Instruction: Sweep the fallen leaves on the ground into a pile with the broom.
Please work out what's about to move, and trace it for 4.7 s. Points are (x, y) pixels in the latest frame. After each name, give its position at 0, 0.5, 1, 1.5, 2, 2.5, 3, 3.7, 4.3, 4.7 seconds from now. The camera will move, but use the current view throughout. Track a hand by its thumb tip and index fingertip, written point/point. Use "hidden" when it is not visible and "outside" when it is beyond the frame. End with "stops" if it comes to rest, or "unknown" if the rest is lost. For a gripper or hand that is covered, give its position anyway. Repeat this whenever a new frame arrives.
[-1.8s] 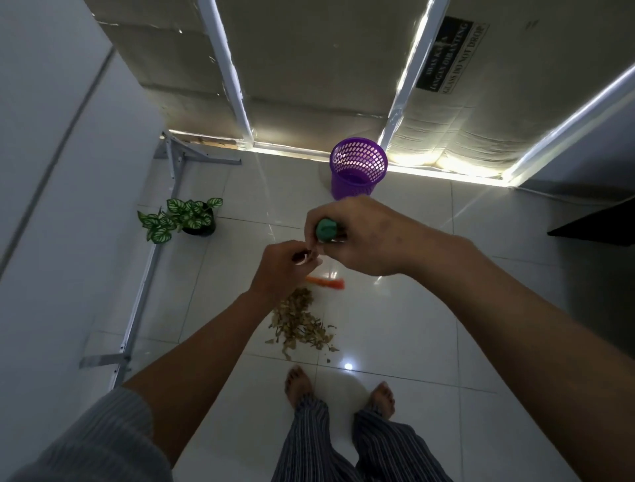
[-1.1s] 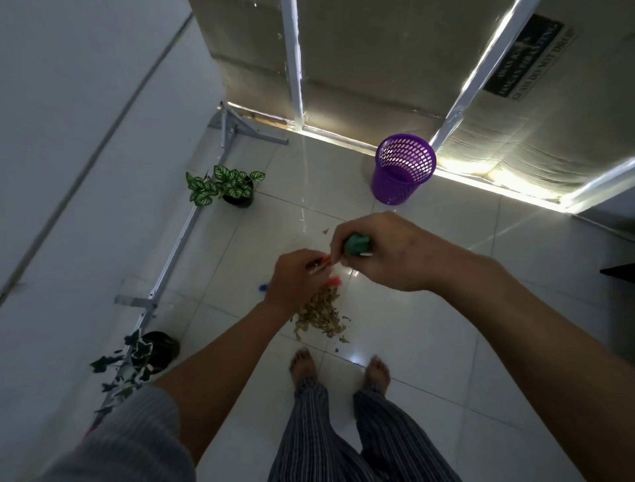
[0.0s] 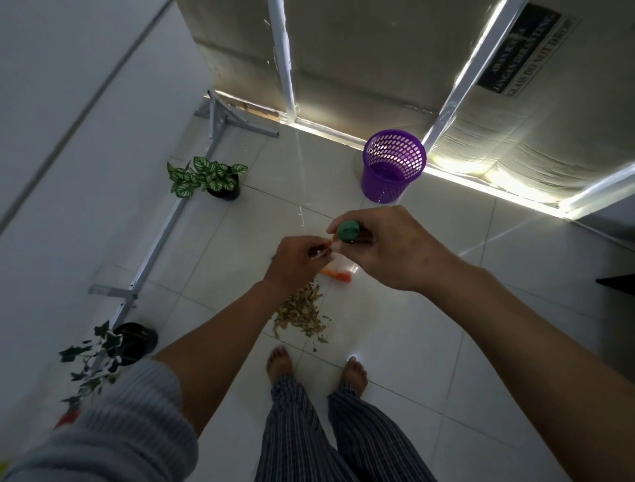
orange broom with green cap: (327, 248) (290, 257) (280, 308) (274, 322) (277, 337) (269, 361) (294, 355) (271, 371) outside outside
pile of dry leaves: (301, 310) (301, 310) (300, 325) (294, 344) (302, 321) stops
left hand: (331, 254)/(327, 258) (299, 263)/(293, 261) (288, 303)/(283, 309) (288, 317)/(280, 323) (286, 327)/(279, 337) (286, 347)/(281, 345) (298, 338)/(294, 346) (288, 355)/(277, 359) (224, 472)/(217, 439) outside
right hand: (333, 244)/(326, 232) (288, 253)/(270, 237) (281, 314)/(266, 314) (272, 331)/(254, 325) (264, 362)/(257, 345) (250, 385)/(242, 361) (281, 379)/(277, 363) (236, 420)/(252, 337) outside outside

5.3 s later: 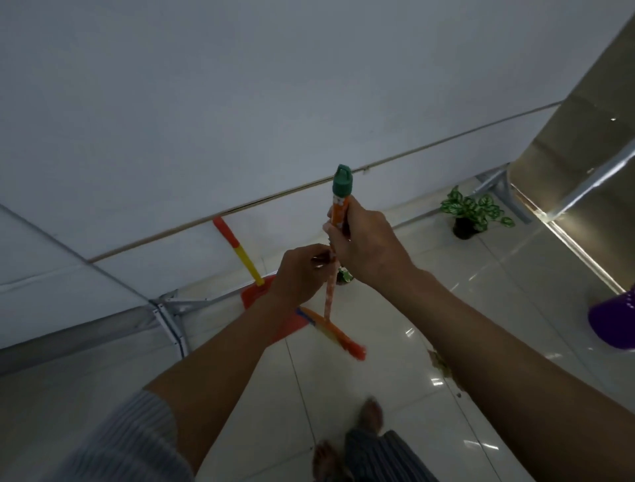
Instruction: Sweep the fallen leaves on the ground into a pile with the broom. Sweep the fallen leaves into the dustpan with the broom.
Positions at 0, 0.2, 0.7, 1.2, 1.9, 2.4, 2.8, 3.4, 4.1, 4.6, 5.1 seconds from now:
orange broom with green cap: (332, 264) (306, 243) (277, 201) (251, 193) (283, 228) (412, 339) (541, 381) outside outside outside outside
red dustpan with yellow handle: (272, 308) (272, 308) (272, 308) (267, 300) (266, 309) (320, 353) (381, 387) (423, 389) (431, 403) (469, 404) (469, 404)
left hand: (334, 263)/(335, 256) (309, 243)/(303, 229) (236, 221)/(235, 212) (222, 233)/(230, 224) (241, 256)/(239, 255) (303, 325)/(300, 320) (388, 349)/(378, 340) (446, 392)/(435, 379) (434, 420)/(424, 407) (554, 412)/(523, 365) outside
right hand: (324, 223)/(329, 212) (295, 195)/(301, 188) (270, 164)/(281, 163) (254, 168)/(265, 168) (290, 197)/(303, 195) (430, 297)/(445, 297) (566, 347)/(576, 343) outside outside outside outside

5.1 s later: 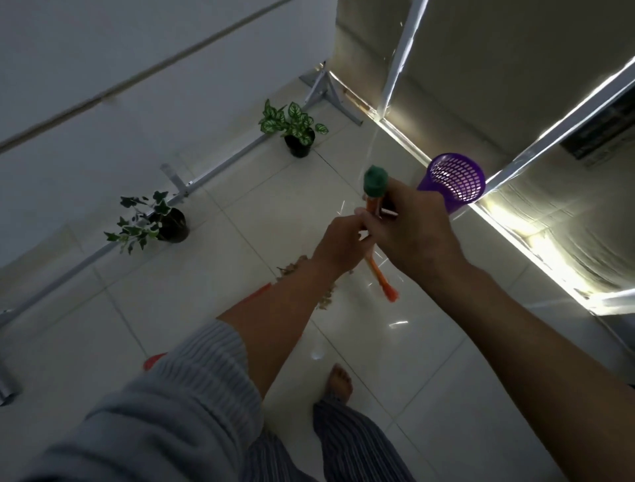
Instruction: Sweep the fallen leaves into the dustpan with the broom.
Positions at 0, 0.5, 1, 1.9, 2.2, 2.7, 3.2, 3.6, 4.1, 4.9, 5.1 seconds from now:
orange broom with green cap: (371, 234) (356, 237) (305, 209) (298, 263) (297, 283) (209, 305) (216, 293) (241, 320) (168, 322) (140, 352) (75, 368)
pile of dry leaves: (313, 283) (313, 283) (313, 283) (313, 283) (283, 329) (212, 353) (205, 356) (238, 354) (155, 384) (134, 397) (134, 397)
left hand: (369, 233)/(367, 237) (353, 241)/(351, 249) (314, 221)/(311, 230) (302, 272)/(301, 276) (299, 284)/(298, 293) (227, 295)/(225, 303) (237, 289)/(234, 295) (255, 318)/(253, 315) (194, 321)/(193, 322) (167, 346)/(163, 354) (150, 359)/(148, 338)
right hand: (360, 210)/(366, 196) (352, 216)/(354, 216) (290, 190)/(284, 185) (285, 250)/(287, 254) (272, 273)/(274, 277) (172, 289)/(177, 288) (179, 279)/(181, 280) (216, 315)/(219, 318) (123, 314)/(122, 312) (94, 354)/(85, 360) (60, 331)/(53, 332)

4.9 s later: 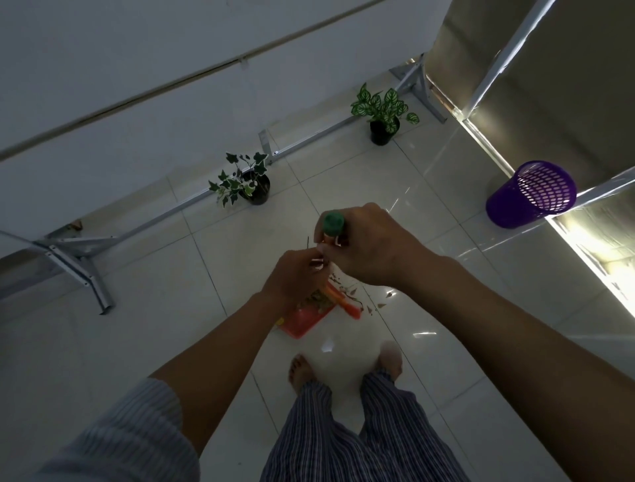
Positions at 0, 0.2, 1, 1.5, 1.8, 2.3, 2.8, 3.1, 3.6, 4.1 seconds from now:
orange broom with green cap: (323, 258) (320, 244) (279, 233) (307, 272) (339, 259) (375, 285) (364, 263) (358, 287) (368, 243) (366, 288)
red dustpan with yellow handle: (305, 311) (305, 311) (268, 316) (262, 325) (279, 331) (307, 332) (312, 332) (297, 333) (293, 325) (291, 324)
pile of dry leaves: (319, 295) (319, 295) (261, 308) (258, 319) (278, 327) (313, 330) (319, 328) (300, 330) (295, 320) (294, 318)
left hand: (323, 266)/(319, 272) (304, 275)/(298, 259) (240, 332)/(230, 323) (235, 331)/(229, 331) (251, 336)/(244, 333) (279, 338)/(275, 338) (284, 344)/(278, 337) (266, 341)/(264, 335) (267, 321)/(264, 319) (266, 317)/(263, 313)
right hand: (319, 242)/(316, 244) (314, 214)/(311, 213) (289, 238)/(274, 240) (320, 290)/(309, 291) (352, 257)/(331, 252) (393, 289)/(388, 292) (378, 268)/(365, 257) (373, 291)/(358, 283) (379, 240)/(374, 227) (379, 287)/(374, 284)

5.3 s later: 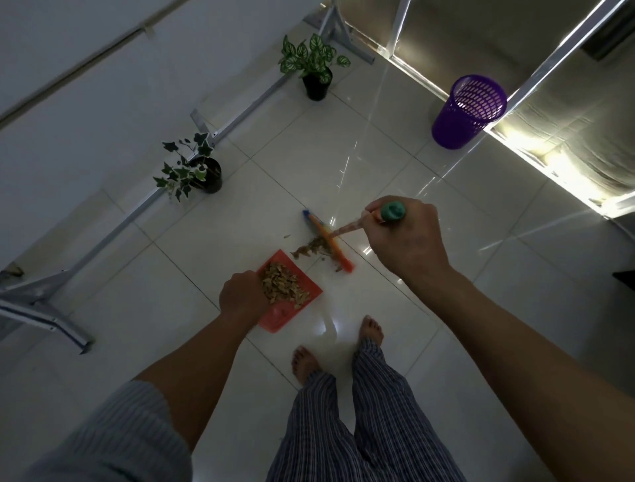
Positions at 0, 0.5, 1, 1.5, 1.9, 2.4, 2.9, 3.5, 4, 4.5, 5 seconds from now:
orange broom with green cap: (350, 227) (313, 231) (347, 223) (325, 257) (341, 259) (312, 246) (314, 247) (299, 267) (304, 299) (306, 315) (308, 349)
red dustpan with yellow handle: (284, 290) (276, 304) (286, 306) (274, 303) (268, 306) (268, 306) (272, 304) (271, 309) (270, 314) (270, 331) (257, 373)
pile of dry leaves: (284, 284) (275, 298) (285, 299) (273, 297) (267, 300) (267, 300) (271, 298) (273, 300) (271, 306) (269, 328) (255, 368)
left hand: (261, 288)/(252, 289) (248, 310)/(240, 307) (258, 318)/(254, 312) (245, 317)/(241, 315) (238, 320)/(235, 317) (239, 318)/(233, 315) (244, 318)/(238, 317) (241, 329)/(233, 327) (249, 334)/(235, 333) (242, 357)/(229, 347) (231, 397)/(220, 392)
right hand: (368, 212)/(365, 216) (323, 235)/(310, 232) (356, 205)/(355, 204) (329, 251)/(332, 253) (334, 242)/(339, 247) (324, 221)/(325, 233) (314, 236)/(318, 237) (302, 238)/(305, 238) (309, 290)/(313, 293) (306, 279)/(318, 278) (308, 321)/(316, 323)

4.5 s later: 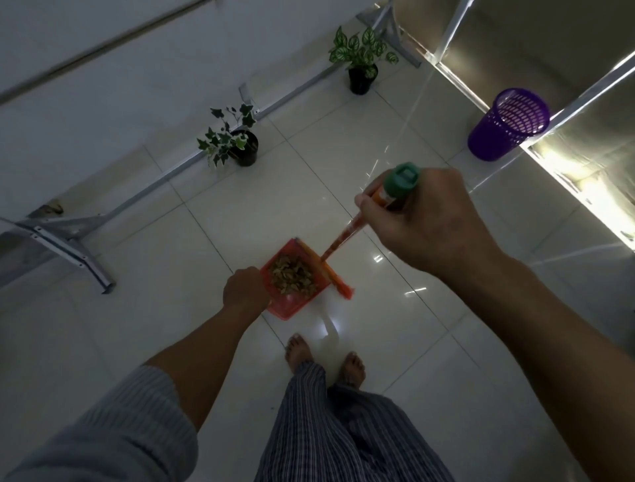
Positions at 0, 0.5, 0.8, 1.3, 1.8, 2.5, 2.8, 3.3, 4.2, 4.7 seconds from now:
orange broom with green cap: (349, 231) (342, 270) (284, 295) (261, 275) (217, 297) (101, 317) (134, 324) (189, 294) (178, 325) (197, 305)
red dustpan with yellow handle: (294, 278) (276, 315) (263, 316) (250, 321) (238, 337) (153, 383) (149, 382) (177, 361) (182, 378) (190, 375)
pile of dry leaves: (294, 275) (275, 309) (264, 310) (248, 317) (235, 335) (149, 378) (144, 378) (174, 356) (180, 374) (186, 371)
left hand: (266, 296)/(255, 286) (250, 329)/(240, 325) (236, 327)/(229, 325) (219, 341)/(209, 331) (201, 361)/(191, 356) (122, 415)/(111, 412) (117, 419)/(109, 414) (151, 386)/(135, 387) (143, 405)/(133, 395) (146, 392)/(142, 386)
right hand: (357, 193)/(365, 201) (347, 242)/(352, 250) (294, 277)/(294, 284) (263, 235)/(274, 235) (214, 254)/(225, 252) (108, 299)/(90, 302) (151, 321)/(142, 324) (192, 273)/(172, 278) (190, 310)/(169, 307) (216, 276)/(219, 267)

